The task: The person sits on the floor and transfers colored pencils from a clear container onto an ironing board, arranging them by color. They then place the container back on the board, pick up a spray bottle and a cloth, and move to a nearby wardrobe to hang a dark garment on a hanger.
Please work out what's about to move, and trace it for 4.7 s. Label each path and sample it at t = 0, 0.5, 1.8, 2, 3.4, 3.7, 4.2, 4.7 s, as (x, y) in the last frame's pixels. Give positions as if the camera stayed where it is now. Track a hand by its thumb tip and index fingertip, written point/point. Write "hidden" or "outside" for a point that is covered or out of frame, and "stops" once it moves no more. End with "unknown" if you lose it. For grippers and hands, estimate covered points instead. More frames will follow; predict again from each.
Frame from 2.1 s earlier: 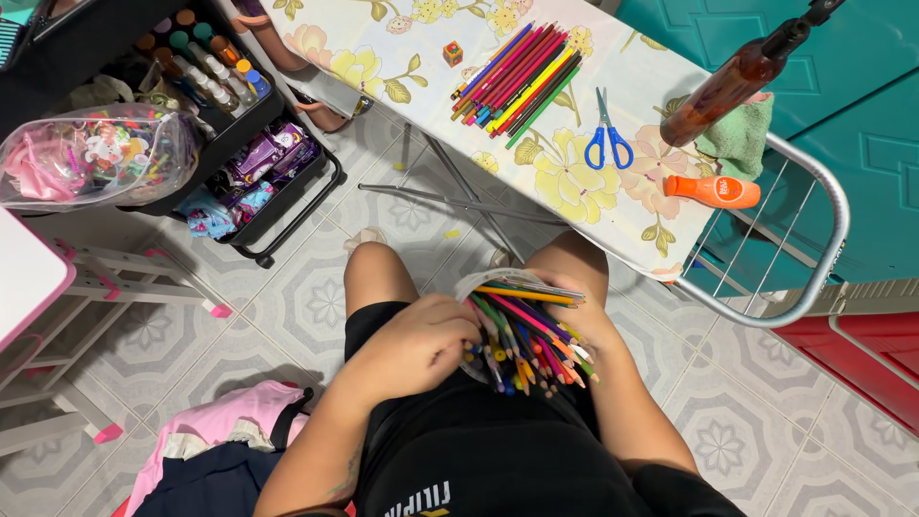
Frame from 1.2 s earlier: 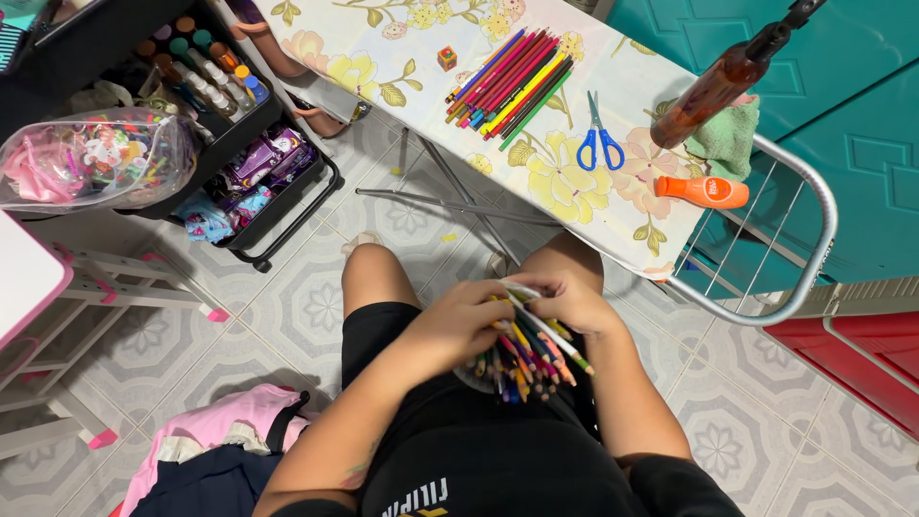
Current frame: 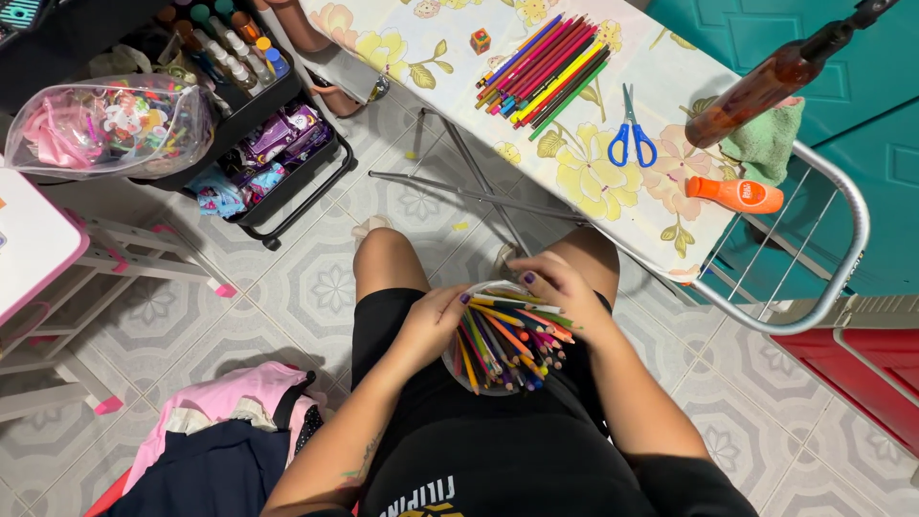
clear plastic container of colored pencils: (498, 340) (502, 346) (512, 346) (509, 343) (484, 246) (483, 261) (499, 279) (508, 329)
bunch of yellow, green and red pencils: (561, 83) (561, 83) (561, 83) (561, 83) (568, 105) (569, 103) (625, 123) (525, 300)
left hand: (464, 296)/(474, 289) (478, 302)/(490, 292) (485, 296)/(491, 289) (486, 291)/(492, 284) (436, 215)/(442, 205) (440, 230)/(447, 218) (462, 237)/(472, 230) (489, 264)/(503, 260)
right hand: (525, 280)/(513, 269) (547, 328)/(527, 329) (491, 329)/(497, 329) (493, 327)/(500, 327) (544, 99)/(612, 52) (558, 107)/(609, 49) (606, 139)/(625, 82) (532, 325)/(518, 312)

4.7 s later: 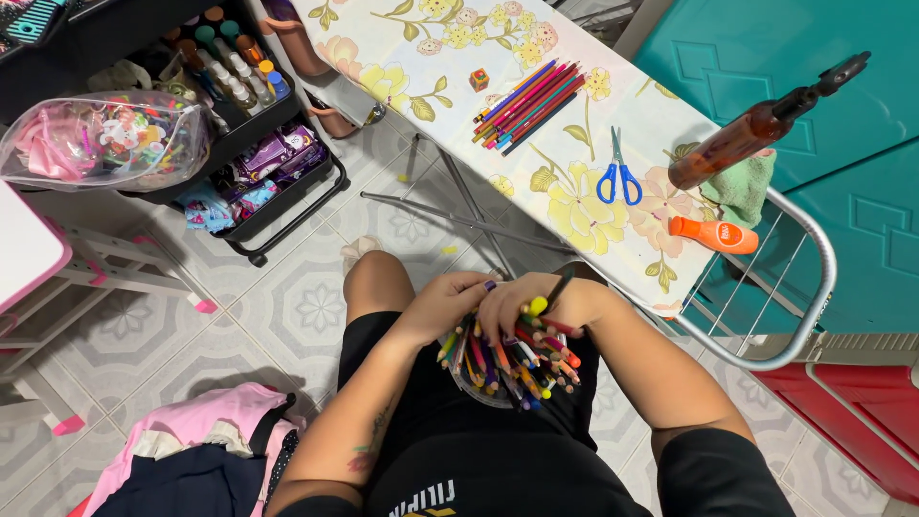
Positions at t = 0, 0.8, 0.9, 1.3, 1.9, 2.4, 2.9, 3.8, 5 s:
clear plastic container of colored pencils: (501, 352) (486, 341) (485, 340) (482, 333) (465, 266) (462, 271) (458, 279) (489, 339) (500, 359)
bunch of red, blue and orange pencils: (528, 106) (528, 106) (528, 106) (528, 106) (531, 99) (539, 115) (551, 120) (611, 206) (536, 307)
left hand: (485, 288)/(498, 284) (469, 286)/(485, 288) (469, 286)/(484, 286) (465, 283)/(479, 284) (429, 228)/(438, 222) (423, 234)/(431, 231) (418, 242)/(428, 238) (476, 283)/(489, 286) (485, 299)/(498, 300)
right hand: (527, 348)/(515, 336) (560, 335)/(512, 337) (545, 343)/(505, 333) (615, 224)/(551, 229) (513, 87)/(585, 71) (525, 103)/(592, 72) (531, 118)/(591, 72) (569, 260)/(592, 213) (536, 330)/(512, 323)

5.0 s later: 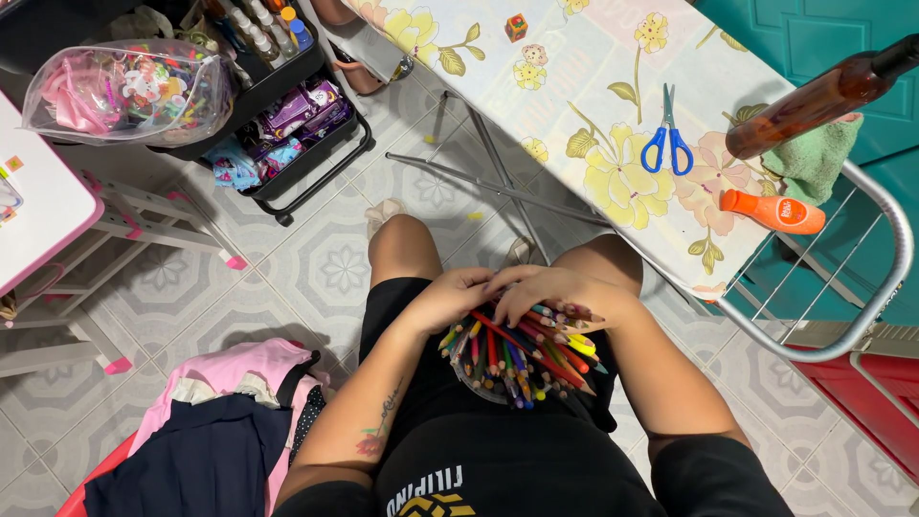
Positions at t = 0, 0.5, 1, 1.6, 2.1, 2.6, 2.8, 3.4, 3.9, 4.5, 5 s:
clear plastic container of colored pencils: (508, 352) (510, 344) (515, 343) (516, 346) (525, 326) (590, 186) (619, 108) (659, 57) (641, 73) (678, 34) (678, 34)
bunch of red, blue and orange pencils: (543, 322) (548, 305) (538, 292) (548, 300) hidden hidden hidden hidden hidden hidden hidden
left hand: (494, 288)/(509, 289) (492, 291)/(489, 294) (515, 349)/(529, 302) (519, 346)/(530, 330) (468, 312)/(471, 282) (520, 116)/(541, 102) (556, 39)/(577, 40) (689, 98)/(743, 42) outside outside outside
right hand: (545, 336)/(519, 325) (541, 326)/(511, 319) (521, 316)/(491, 298) (523, 315)/(499, 297) (544, 302)/(535, 288) (630, 155)/(622, 130) (659, 66)/(658, 50) (667, 59)/(665, 20) (640, 66)/(647, 32) (680, 75)/outside (603, 142)/(743, 23)

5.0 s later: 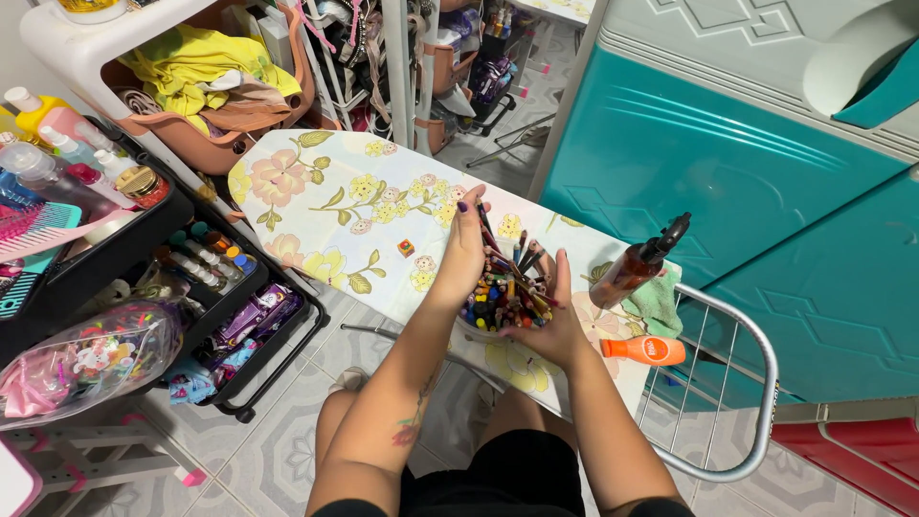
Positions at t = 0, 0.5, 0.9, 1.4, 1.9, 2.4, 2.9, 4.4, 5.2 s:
left hand: (463, 203)/(483, 190) (490, 304)/(471, 198) (510, 269)/(482, 183) (528, 227)/(517, 201) (530, 228)/(542, 195) (471, 263)/(455, 184) (520, 279)/(495, 200) (495, 293)/(489, 227) (530, 279)/(509, 202)
right hand: (500, 337)/(561, 249) (525, 294)/(545, 215) (515, 294)/(548, 216) (520, 246)/(530, 213) (555, 233)/(544, 198) (528, 311)/(551, 210) (540, 260)/(533, 230) (513, 267)/(531, 201) (515, 305)/(519, 258)

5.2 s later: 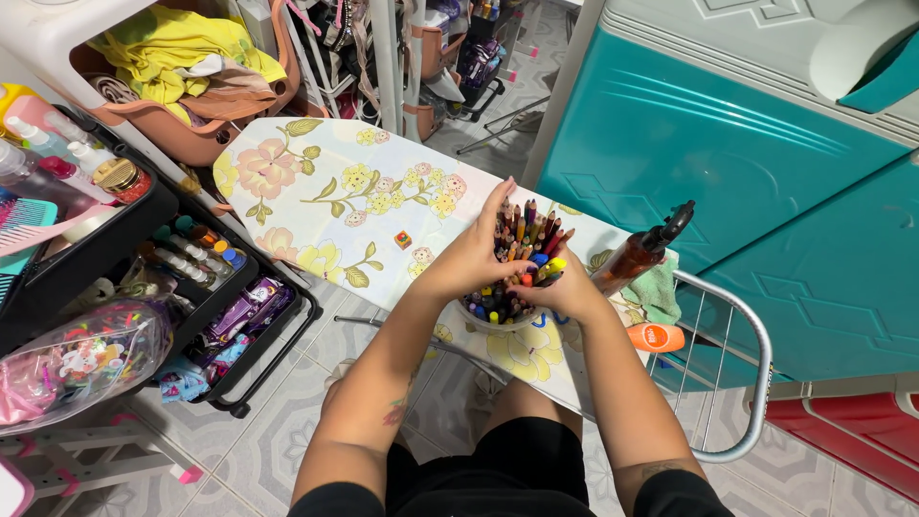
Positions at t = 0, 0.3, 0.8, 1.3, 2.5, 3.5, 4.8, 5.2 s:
left hand: (531, 266)/(509, 188) (524, 258)/(524, 216) (525, 254)/(514, 214) (518, 262)/(500, 180) (512, 280)/(484, 188) (532, 227)/(544, 217) (461, 239)/(462, 209) (479, 262)/(468, 214)
right hand: (514, 292)/(518, 244) (533, 267)/(532, 255) (530, 266)/(530, 252) (541, 298)/(561, 216) (520, 289)/(537, 193) (554, 236)/(544, 184) (566, 209)/(530, 212) (563, 206)/(538, 182)

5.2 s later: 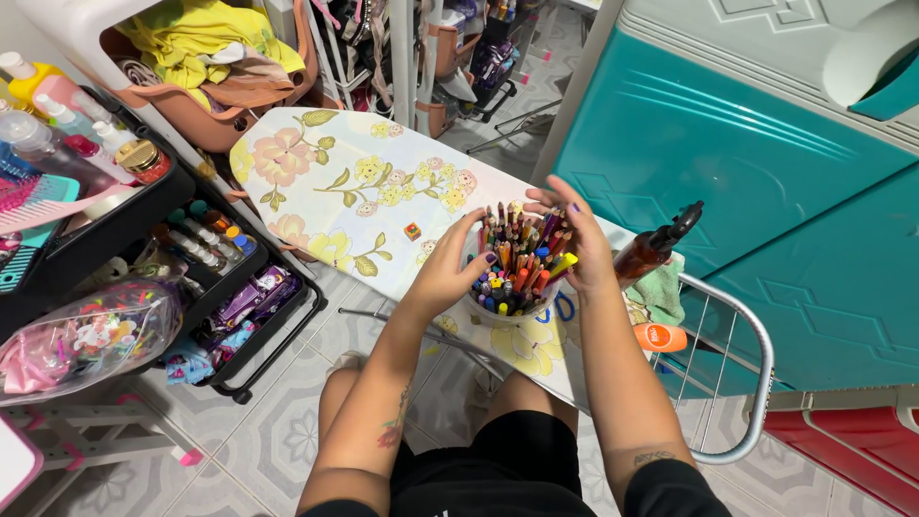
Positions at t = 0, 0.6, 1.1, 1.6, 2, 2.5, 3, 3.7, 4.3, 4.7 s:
clear plastic container of colored pencils: (511, 279) (511, 279) (511, 279) (511, 279) (511, 279) (511, 279) (511, 279) (511, 279) (513, 293) (516, 298)
blue-handled scissors: (556, 304) (556, 304) (556, 304) (556, 304) (556, 304) (556, 304) (556, 304) (556, 304) (581, 316) (593, 322)
left hand: (488, 259)/(478, 211) (530, 258)/(512, 188) (535, 261)/(514, 213) (513, 293)/(460, 204) (504, 274)/(505, 241) (519, 284)/(504, 225) (514, 277)/(503, 216) (518, 290)/(511, 241) (477, 296)/(464, 256) (463, 296)/(457, 262)
right hand: (573, 206)/(549, 182) (609, 238)/(587, 184) (537, 280)/(565, 200) (546, 276)/(535, 217) (541, 270)/(528, 236) (535, 270)/(524, 234) (544, 279)/(543, 219) (539, 275)/(535, 240) (535, 322)/(530, 302) (625, 328)/(621, 326)

